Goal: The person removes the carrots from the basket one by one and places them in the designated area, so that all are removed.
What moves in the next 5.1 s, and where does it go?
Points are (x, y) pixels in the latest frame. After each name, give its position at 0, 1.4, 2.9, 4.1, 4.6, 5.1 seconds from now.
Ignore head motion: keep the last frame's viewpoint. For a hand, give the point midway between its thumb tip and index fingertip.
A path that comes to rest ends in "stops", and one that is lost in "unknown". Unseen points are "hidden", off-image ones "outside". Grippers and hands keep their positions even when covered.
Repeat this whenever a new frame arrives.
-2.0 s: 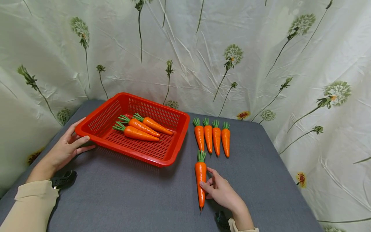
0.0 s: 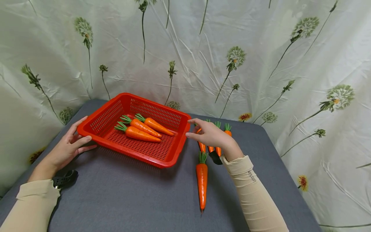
right hand: (185, 129) (156, 124) (136, 132) (138, 138) (138, 138) (139, 135)

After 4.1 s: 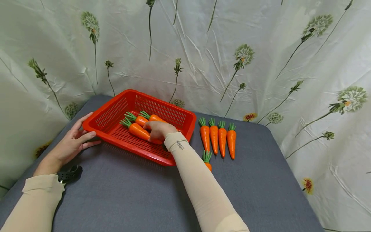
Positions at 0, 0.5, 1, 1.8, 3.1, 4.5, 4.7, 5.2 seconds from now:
orange toy carrot with green top: (142, 133) (142, 133) (142, 130) (148, 122) (164, 116) (193, 126) (198, 129) (214, 137)
right hand: (143, 135) (143, 135) (144, 132) (150, 126) (166, 121) (194, 131) (199, 135) (216, 144)

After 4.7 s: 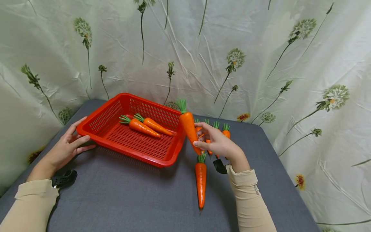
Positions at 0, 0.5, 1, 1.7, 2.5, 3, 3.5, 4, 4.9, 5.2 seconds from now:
orange toy carrot with green top: (190, 130) (206, 136) (217, 148) (219, 162) (217, 176) (215, 181) stops
right hand: (192, 135) (208, 143) (218, 153) (220, 166) (218, 179) (216, 183) stops

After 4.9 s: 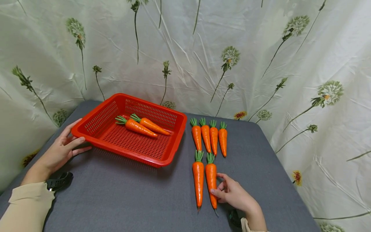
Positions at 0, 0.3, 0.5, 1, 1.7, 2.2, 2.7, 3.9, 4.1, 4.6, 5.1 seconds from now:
orange toy carrot with green top: (212, 181) (212, 181) (212, 179) (211, 179) (210, 178) (209, 179) (201, 173) stops
right hand: (212, 185) (213, 184) (213, 183) (213, 182) (212, 181) (212, 181) (215, 178) (188, 132) (179, 126) (160, 121) (145, 121)

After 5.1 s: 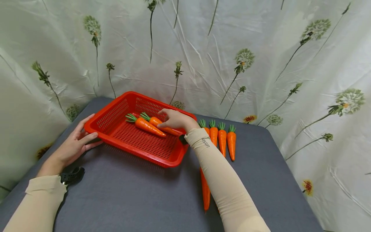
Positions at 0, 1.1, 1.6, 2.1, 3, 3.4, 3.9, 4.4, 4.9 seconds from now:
orange toy carrot with green top: (147, 126) (146, 127) (141, 130) (142, 132) (147, 130) (150, 127) (154, 123) (161, 121) (172, 121)
right hand: (155, 121) (146, 130) (145, 134) (144, 137) (150, 138) (151, 132) (156, 129) (163, 127) (174, 128)

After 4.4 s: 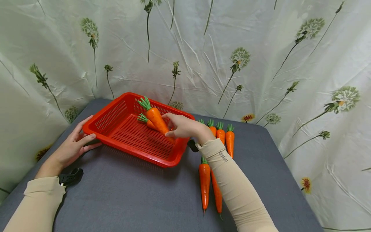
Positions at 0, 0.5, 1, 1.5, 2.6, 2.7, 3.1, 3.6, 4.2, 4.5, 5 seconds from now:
orange toy carrot with green top: (158, 121) (169, 121) (181, 125) (190, 130) (212, 142) (213, 144) (220, 151) (226, 158) (230, 171) (232, 174) (230, 182)
right hand: (161, 127) (171, 127) (183, 131) (192, 136) (213, 149) (214, 150) (220, 157) (226, 165) (231, 175) (233, 180) (232, 186)

